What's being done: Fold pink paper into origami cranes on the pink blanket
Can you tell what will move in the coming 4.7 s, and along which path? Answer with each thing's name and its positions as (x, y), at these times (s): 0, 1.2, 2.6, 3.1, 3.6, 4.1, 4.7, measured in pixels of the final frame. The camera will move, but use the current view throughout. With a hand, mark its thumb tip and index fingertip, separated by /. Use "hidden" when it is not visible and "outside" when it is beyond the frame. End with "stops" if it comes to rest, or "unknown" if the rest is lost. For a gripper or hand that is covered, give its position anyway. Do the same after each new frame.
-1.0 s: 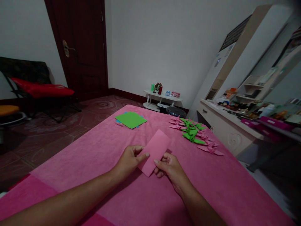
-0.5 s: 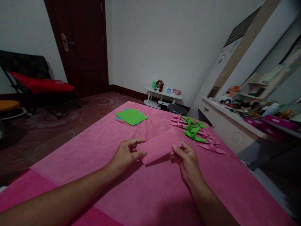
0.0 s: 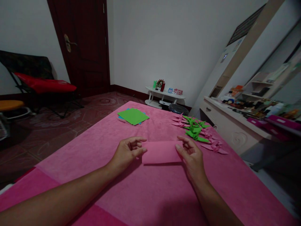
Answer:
left hand: (147, 149)/(146, 141) (145, 146)/(143, 138) (157, 154)/(165, 145) (157, 155)/(158, 154) (145, 142)/(143, 152) (143, 142)/(144, 146) (143, 143)/(143, 145)
right hand: (177, 146)/(179, 137) (176, 147)/(178, 146) (172, 147)/(174, 148) (173, 147)/(175, 147) (183, 144)/(182, 143) (181, 145)/(180, 144) (181, 145)/(180, 147)

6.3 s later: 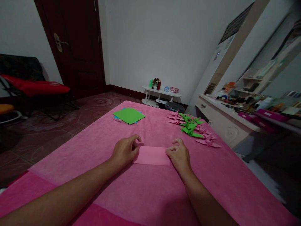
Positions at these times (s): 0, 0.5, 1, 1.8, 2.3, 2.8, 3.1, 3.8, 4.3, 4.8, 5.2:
pink origami paper sheet: (152, 156) (159, 158) (157, 157) (158, 156) (157, 158) (155, 156) (165, 131) (155, 129) (158, 130) (166, 130) (168, 129)
left hand: (139, 147)/(141, 143) (149, 160)/(162, 158) (146, 160)/(157, 156) (145, 162)/(156, 154) (145, 164)/(156, 155) (145, 166)/(154, 150) (140, 130)/(137, 122) (161, 134)/(159, 139) (164, 136)/(163, 139) (153, 129)/(152, 138) (150, 128)/(152, 140)

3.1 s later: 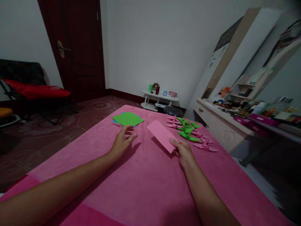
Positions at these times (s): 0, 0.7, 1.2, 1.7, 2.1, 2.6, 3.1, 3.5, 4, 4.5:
pink origami paper sheet: (162, 136) (153, 133) (156, 135) (164, 135) (166, 134) (160, 132) (162, 134) (156, 132) (160, 135) (167, 137)
left hand: (138, 134)/(135, 127) (159, 139)/(157, 143) (161, 140)/(160, 144) (151, 133)/(150, 142) (148, 132)/(149, 144) (157, 140)/(155, 144) (158, 142)/(157, 145) (154, 139)/(151, 142) (157, 143)/(156, 147) (148, 140)/(146, 144)
right hand: (169, 140)/(170, 143) (158, 142)/(158, 149) (161, 142)/(161, 150) (169, 140)/(169, 146) (172, 139)/(171, 145) (161, 142)/(161, 146) (161, 143)/(159, 148) (171, 141)/(171, 143) (160, 143)/(159, 148) (166, 143)/(166, 147)

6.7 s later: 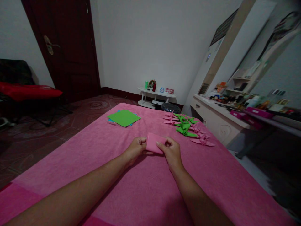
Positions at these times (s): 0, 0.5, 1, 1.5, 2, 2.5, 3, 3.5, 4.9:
pink origami paper sheet: (155, 143) (156, 142) (155, 144) (154, 144) (156, 144) (156, 145) (156, 145) (155, 145) (155, 153)
left hand: (156, 145)/(158, 142) (150, 138)/(150, 134) (152, 140)/(150, 140) (149, 137)/(149, 141) (151, 140)/(150, 142) (150, 139)/(150, 143) (150, 139)/(149, 142) (150, 139)/(149, 142) (149, 147)/(150, 145)
right hand: (158, 142)/(160, 143) (159, 142)/(163, 146) (158, 142)/(162, 146) (161, 140)/(162, 147) (163, 140)/(165, 142) (163, 140)/(166, 142) (163, 140)/(166, 142) (162, 140)/(167, 140) (158, 147)/(162, 144)

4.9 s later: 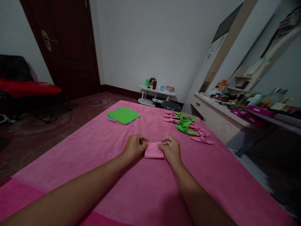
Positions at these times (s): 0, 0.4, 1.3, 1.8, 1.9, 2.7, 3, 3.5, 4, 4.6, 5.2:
pink origami paper sheet: (154, 150) (154, 152) (155, 153) (151, 154) (156, 148) (155, 153) (155, 154) (150, 154) (149, 153) (152, 151) (156, 156)
left hand: (149, 144)/(149, 143) (148, 146)/(151, 146) (156, 159)/(154, 150) (149, 161)/(154, 150) (148, 158)/(154, 150) (152, 162)/(154, 150) (152, 163)/(154, 150) (141, 160)/(151, 153) (140, 159)/(151, 151) (151, 146)/(152, 145) (153, 145)/(155, 146)
right hand: (158, 144)/(162, 141) (159, 148)/(160, 145) (158, 148)/(158, 144) (158, 150)/(152, 146) (150, 162)/(143, 151) (158, 178)/(159, 163) (158, 174)/(159, 162) (157, 162)/(156, 157) (156, 159)/(152, 154) (156, 147)/(154, 149) (161, 146)/(157, 149)

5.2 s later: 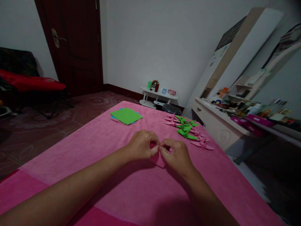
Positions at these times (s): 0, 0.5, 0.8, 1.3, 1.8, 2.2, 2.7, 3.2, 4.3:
pink origami paper sheet: (158, 158) (160, 154) (160, 154) (152, 150) (150, 146) (157, 140) (158, 140) (157, 138) (157, 137)
left hand: (156, 147)/(158, 148) (151, 139)/(152, 141) (161, 140)/(156, 147) (154, 135)/(148, 141) (159, 148)/(157, 152) (151, 130)/(154, 139) (158, 142)/(155, 147) (159, 144)/(151, 152) (154, 138)/(146, 150)
right hand: (163, 148)/(160, 151) (167, 147)/(164, 149) (168, 145)/(167, 149) (166, 147)/(165, 151) (158, 145)/(155, 147) (163, 141)/(166, 149) (164, 141)/(167, 149) (159, 143)/(159, 150) (157, 145)/(157, 156)

